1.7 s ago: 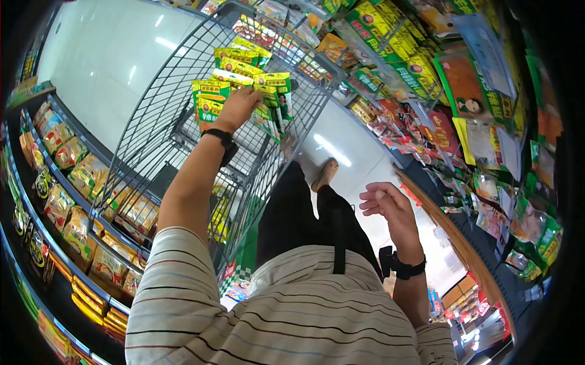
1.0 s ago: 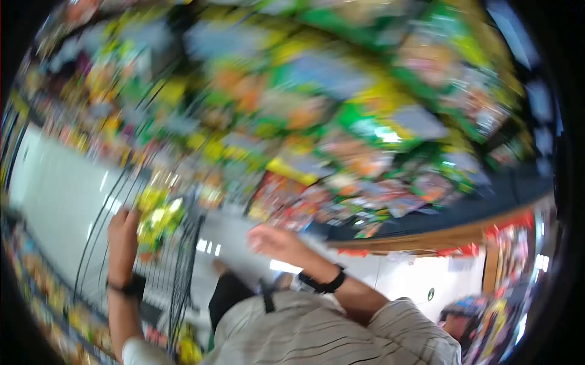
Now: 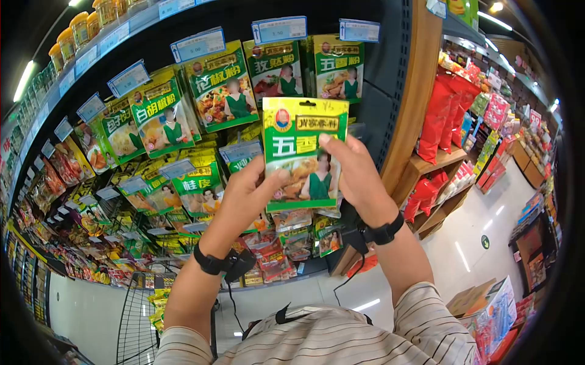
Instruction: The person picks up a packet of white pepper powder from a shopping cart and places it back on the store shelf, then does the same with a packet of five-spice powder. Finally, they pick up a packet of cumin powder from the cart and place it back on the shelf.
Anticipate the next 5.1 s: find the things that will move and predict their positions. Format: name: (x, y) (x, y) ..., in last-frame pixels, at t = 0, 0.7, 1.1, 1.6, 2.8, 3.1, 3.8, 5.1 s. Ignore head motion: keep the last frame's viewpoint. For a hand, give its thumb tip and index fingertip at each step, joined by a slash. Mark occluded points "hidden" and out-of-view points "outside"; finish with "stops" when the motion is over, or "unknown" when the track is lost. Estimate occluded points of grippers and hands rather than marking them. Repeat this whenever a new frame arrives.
green and yellow five-spice powder packet: (304, 155) (305, 119) (335, 84) (341, 75) (330, 68) (339, 74) stops
left hand: (283, 174)/(284, 163) (300, 123)/(303, 118) (337, 85)/(338, 83) (341, 78)/(335, 82) (363, 111)/(351, 85) (352, 131)/(341, 108) (154, 292)/(156, 291) (173, 307)/(171, 304)
right hand: (324, 136)/(310, 131) (386, 52)/(371, 43) (408, 35)/(385, 23) (416, 38)/(390, 27) (390, 74)/(370, 65) (386, 82)/(367, 76) (247, 258)/(244, 261) (188, 295)/(190, 298)

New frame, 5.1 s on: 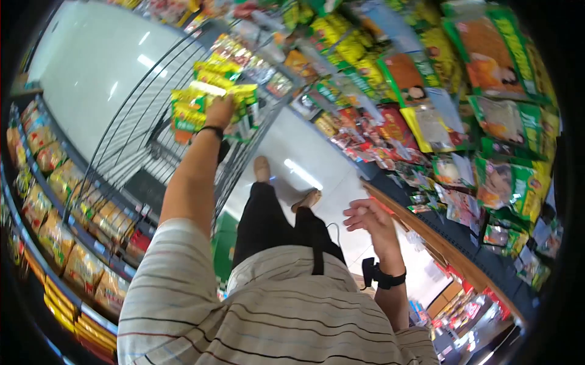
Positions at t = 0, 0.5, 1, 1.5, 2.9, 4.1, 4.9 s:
green and yellow five-spice powder packet: (212, 91) (214, 110) (437, 306) (468, 318) (510, 331) (520, 314) (520, 308)
left hand: (230, 104)/(231, 96) (216, 124)/(216, 122) (415, 277)/(426, 272) (464, 291)/(478, 272) (518, 309)/(523, 299) (525, 288)/(533, 273) (433, 226)/(431, 204)
right hand: (362, 210)/(352, 205) (375, 220)/(365, 215) (411, 281)/(425, 257) (468, 291)/(472, 283) unknown

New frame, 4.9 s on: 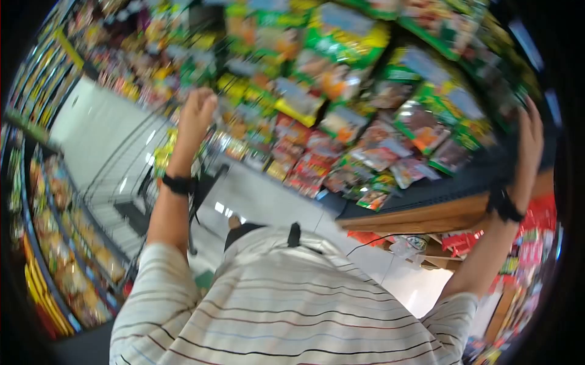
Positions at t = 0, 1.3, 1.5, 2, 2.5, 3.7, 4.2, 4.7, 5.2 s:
green and yellow five-spice powder packet: hidden hidden hidden (173, 147) (145, 121) (330, 170) (372, 186) (402, 190) (490, 157)
left hand: (214, 99)/(211, 93) (196, 150)/(198, 144) (197, 151)/(196, 151) (179, 161)/(178, 164) (143, 129)/(142, 128) (345, 188)/(355, 154) (346, 189)/(346, 170) (374, 191)/(378, 185) (448, 147)/(449, 134)
right hand: (524, 109)/(525, 98) (238, 138)/(235, 141) (238, 140)/(235, 142) (238, 139)/(235, 141) (229, 143)/(226, 143) (338, 193)/(336, 179) (383, 193)/(376, 185) (415, 189)/(401, 181) (505, 199)/(491, 179)

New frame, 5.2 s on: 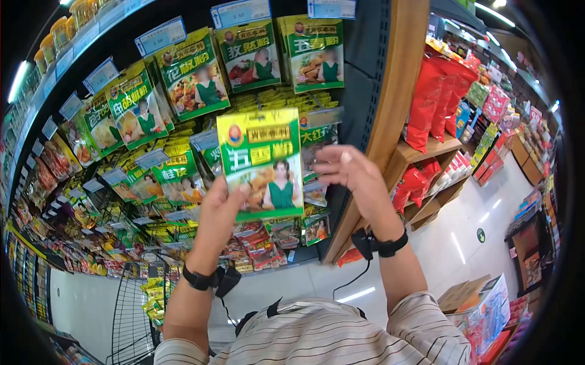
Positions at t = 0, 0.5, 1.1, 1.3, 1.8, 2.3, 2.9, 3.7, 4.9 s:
green and yellow five-spice powder packet: (261, 164) (286, 80) (301, 67) (306, 63) (311, 59) (326, 55) stops
green and yellow five-spice powder packet: hidden hidden hidden hidden hidden hidden hidden (170, 291) (136, 294)
left hand: (246, 187)/(248, 172) (278, 87)/(280, 82) (297, 72)/(296, 69) (303, 68)/(302, 64) (308, 63)/(300, 65) (249, 140)/(242, 126) (174, 294)/(175, 293) (166, 288)/(162, 284) (125, 293)/(124, 293)
right hand: (347, 153)/(324, 153) (374, 87)/(352, 78) (377, 16)/(355, 7) (382, 12)/(358, 3) (379, 18)/(357, 9) (346, 122)/(322, 120) (230, 258)/(229, 262) (185, 277)/(187, 281) (201, 286)/(202, 288)

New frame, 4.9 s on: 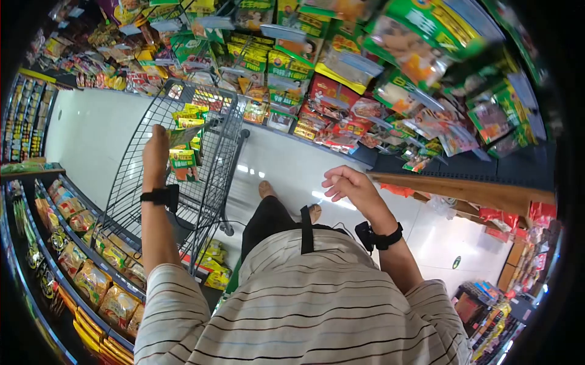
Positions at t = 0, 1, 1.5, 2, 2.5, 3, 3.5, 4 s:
green and yellow five-spice powder packet: (183, 137) (422, 252) (444, 241) (547, 229) hidden hidden hidden hidden
left hand: (165, 134)/(162, 133) (413, 234)/(424, 214) (412, 248)/(407, 230) (525, 224)/(519, 202) unknown
right hand: (335, 178)/(326, 177) (422, 231)/(416, 227) (450, 230)/(445, 227) (544, 236)/(545, 220) unknown

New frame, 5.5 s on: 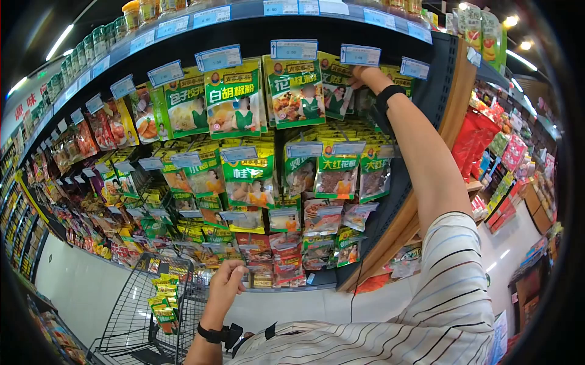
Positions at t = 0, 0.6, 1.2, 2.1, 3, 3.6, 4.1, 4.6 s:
green and red cumin powder packet: (336, 89) (341, 89) (347, 95) stops
left hand: (240, 268)/(242, 265) (252, 273)/(256, 271) (258, 274)/(261, 272) (255, 284)/(259, 284) (254, 294)/(256, 293) (208, 264)/(212, 263) (173, 269)/(178, 269) (135, 195)/(143, 193)
right hand: (347, 67)/(347, 75) (363, 60)/(358, 62) (369, 65)/(361, 60) (377, 121)/(369, 103) (327, 201)/(316, 185) (232, 152)/(225, 132) (214, 132)/(213, 114) (204, 134)/(203, 116)

